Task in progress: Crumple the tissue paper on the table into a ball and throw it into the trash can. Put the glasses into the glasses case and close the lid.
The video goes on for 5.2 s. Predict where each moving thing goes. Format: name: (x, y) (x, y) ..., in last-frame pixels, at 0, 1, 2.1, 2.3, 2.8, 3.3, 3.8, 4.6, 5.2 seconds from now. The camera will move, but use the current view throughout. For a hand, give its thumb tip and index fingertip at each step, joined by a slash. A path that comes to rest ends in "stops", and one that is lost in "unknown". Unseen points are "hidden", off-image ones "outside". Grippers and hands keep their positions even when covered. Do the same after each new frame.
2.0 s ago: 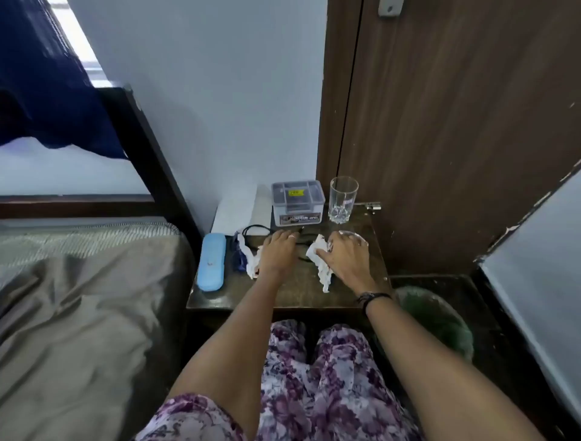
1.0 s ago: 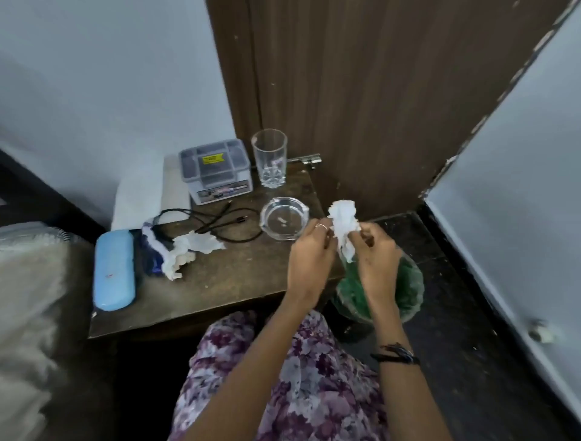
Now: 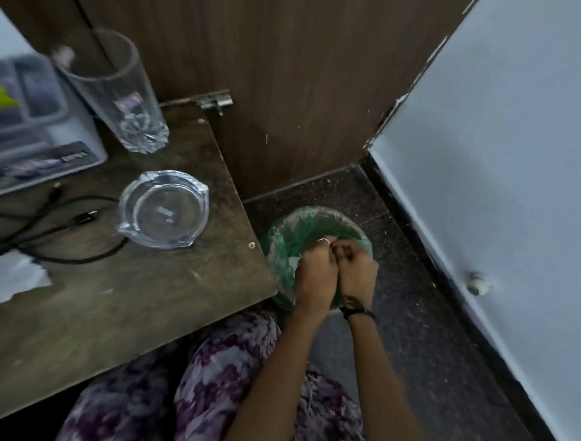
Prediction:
twisted white tissue: hidden outside (312, 240) (308, 248) hidden hidden hidden hidden hidden
small crumpled white tissue: (18, 275) (13, 271) (333, 247) (332, 255) hidden hidden hidden hidden hidden
light blue glasses case: outside outside outside outside outside outside outside outside (88, 323)
left hand: (325, 249)/(332, 238) outside (324, 249)/(322, 251) (315, 263)/(313, 244) (335, 242)/(341, 227) (33, 346)/(44, 298) outside outside (67, 373)/(34, 293)
right hand: (339, 248)/(333, 246) outside (337, 253)/(336, 257) (334, 259)/(334, 251) (346, 240)/(340, 237) (48, 322)/(42, 303) outside outside (117, 335)/(90, 274)

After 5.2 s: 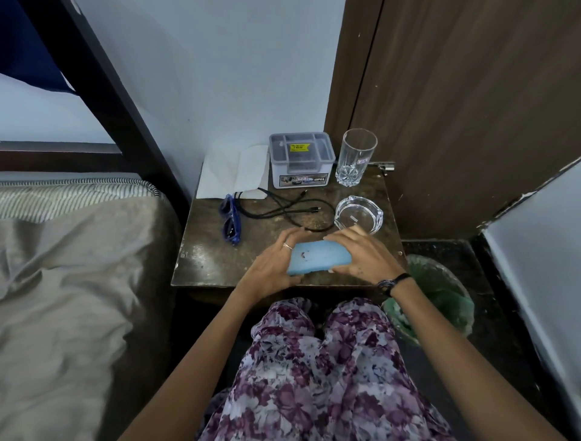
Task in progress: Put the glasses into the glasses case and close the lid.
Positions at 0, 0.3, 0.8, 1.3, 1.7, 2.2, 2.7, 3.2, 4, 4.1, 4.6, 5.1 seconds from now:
light blue glasses case: (319, 256) (306, 255) (302, 253) (307, 250) (307, 245) (308, 242) (304, 244) (304, 244) (304, 246) (304, 246) (307, 246) (276, 240)
blue sunglasses: (231, 219) (231, 219) (231, 219) (231, 219) (231, 219) (228, 219) (243, 185) (306, 251) hidden hidden hidden hidden
left hand: (304, 276)/(307, 232) (291, 273)/(274, 226) (292, 270)/(270, 222) (293, 270)/(271, 221) (292, 268)/(269, 214) (286, 264)/(269, 244) (293, 266)/(272, 221) (295, 265)/(272, 218) (294, 265)/(255, 211) (295, 266)/(261, 213) (297, 268)/(298, 237) (277, 263)/(264, 234)
right hand: (329, 268)/(324, 234) (320, 269)/(322, 235) (310, 263)/(315, 236) (310, 243)/(311, 224) (312, 210)/(317, 214) (232, 213)/(246, 209) (254, 195)/(263, 199) (320, 235)/(315, 238) (323, 252)/(318, 246) (317, 260)/(314, 242) (302, 264)/(315, 227) (290, 246)/(307, 228)

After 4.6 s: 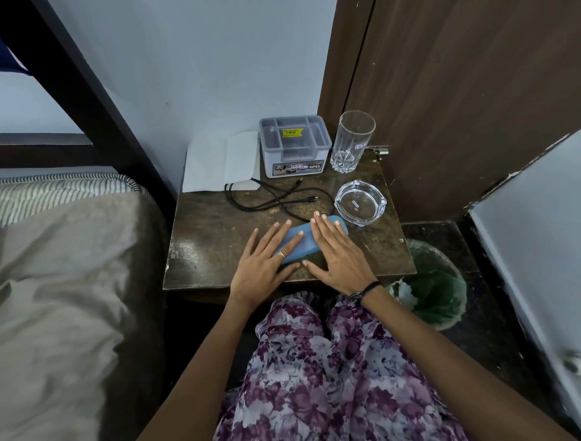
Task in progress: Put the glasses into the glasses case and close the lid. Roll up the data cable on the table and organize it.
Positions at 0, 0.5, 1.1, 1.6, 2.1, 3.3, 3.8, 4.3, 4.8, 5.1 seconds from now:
light blue glasses case: (308, 239) (275, 234) (209, 225) stops
black data cable: (279, 197) (279, 197) (279, 197) (275, 196) (277, 213) (284, 198) (291, 219) (298, 203) (304, 209) (311, 225)
left hand: (298, 263)/(297, 230) (277, 258)/(262, 229) (221, 237)/(190, 225) (271, 227)/(275, 217) (271, 228)/(272, 223) (275, 170)/(268, 145) (286, 176)/(294, 198) (282, 167)/(315, 163) (304, 190)/(311, 195) (308, 192)/(328, 224)
right hand: (304, 257)/(314, 218) (291, 241)/(307, 220) (202, 230)/(218, 215) (292, 207)/(291, 196) (287, 240)/(284, 239) (281, 199)/(274, 201) (287, 188)/(292, 188) (306, 183)/(292, 181) (310, 205)/(313, 205) (325, 188)/(316, 178)

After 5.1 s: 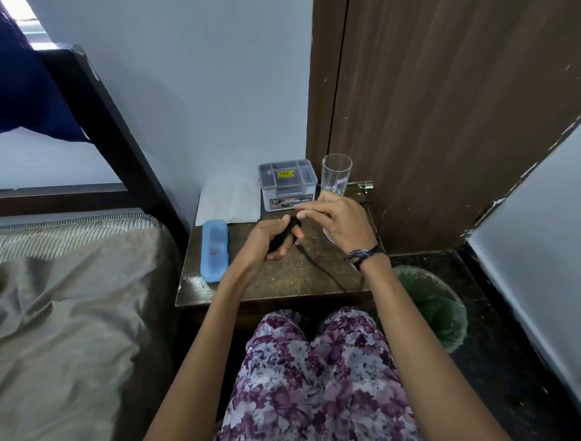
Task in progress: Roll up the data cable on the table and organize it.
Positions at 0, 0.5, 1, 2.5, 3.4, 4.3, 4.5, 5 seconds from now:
black data cable: (287, 235) (286, 208) (288, 223) (299, 232) (285, 219) (307, 253) (313, 263) (317, 254)
left hand: (288, 213)/(304, 237) (295, 196)/(307, 197) (283, 201)/(311, 215) (290, 217)/(299, 231) (270, 207)/(279, 223) (303, 219)/(319, 256) (307, 220)/(321, 260) (316, 252)/(322, 246)
right hand: (300, 209)/(295, 203) (291, 239)/(295, 251) (312, 201)/(308, 197) (319, 207)/(315, 205) (290, 240)/(294, 235) (304, 212)/(309, 215) (311, 213)/(318, 216) (335, 218)/(337, 224)

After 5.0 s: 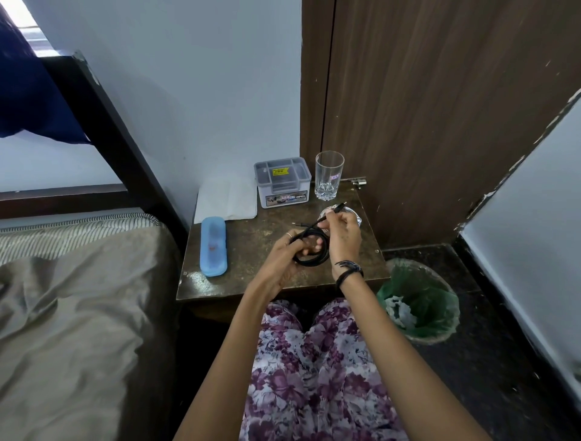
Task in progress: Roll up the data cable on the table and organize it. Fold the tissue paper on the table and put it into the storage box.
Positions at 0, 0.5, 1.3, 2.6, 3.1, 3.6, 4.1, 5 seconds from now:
black data cable: (310, 246) (315, 245) (312, 241) (311, 252) (282, 250) (260, 233) (251, 231) (251, 231)
stack of white tissue sheets: (226, 200) (226, 200) (226, 200) (226, 200) (226, 200) (226, 200) (227, 197) (261, 189)
left hand: (309, 244)/(315, 238) (302, 238)/(298, 215) (300, 232)/(299, 225) (296, 243)/(291, 230) (275, 243)/(263, 250) (262, 238)/(244, 222) (210, 211)/(199, 210) (241, 195)/(222, 175)
right hand: (327, 211)/(329, 217) (322, 218)/(325, 218) (305, 235)/(306, 237) (303, 250)/(304, 239) (288, 244)/(290, 241) (267, 231)/(270, 230) (245, 204)/(251, 200) (277, 206)/(294, 187)

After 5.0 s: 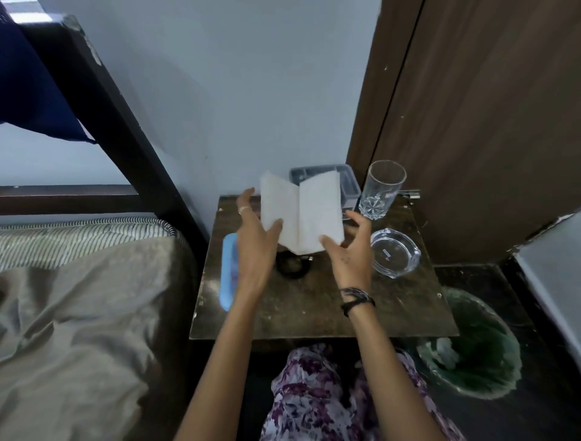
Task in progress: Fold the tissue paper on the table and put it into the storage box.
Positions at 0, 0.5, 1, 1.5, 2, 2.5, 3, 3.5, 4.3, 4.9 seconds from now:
stack of white tissue sheets: (301, 212) (331, 278) (329, 276) (328, 279) (329, 285) stops
folded white tissue: hidden hidden (349, 270) (351, 269) (349, 271) (346, 257) (341, 216) (329, 151) (328, 176) (322, 173)
left hand: (276, 218)/(254, 190) (312, 292)/(296, 266) (311, 280)/(307, 263) (330, 275)/(335, 267) (341, 280)/(334, 270) (334, 271)/(338, 258) (328, 249)/(330, 244) (311, 175)/(307, 179) (314, 181)/(305, 174) (309, 177)/(297, 177)
right hand: (321, 235)/(344, 211) (353, 301)/(370, 279) (348, 292)/(364, 281) (345, 276)/(360, 274) (356, 284)/(356, 273) (356, 269)/(356, 264) (354, 244)/(353, 232) (337, 174)/(341, 172) (343, 174)/(341, 173) (332, 171)/(338, 179)

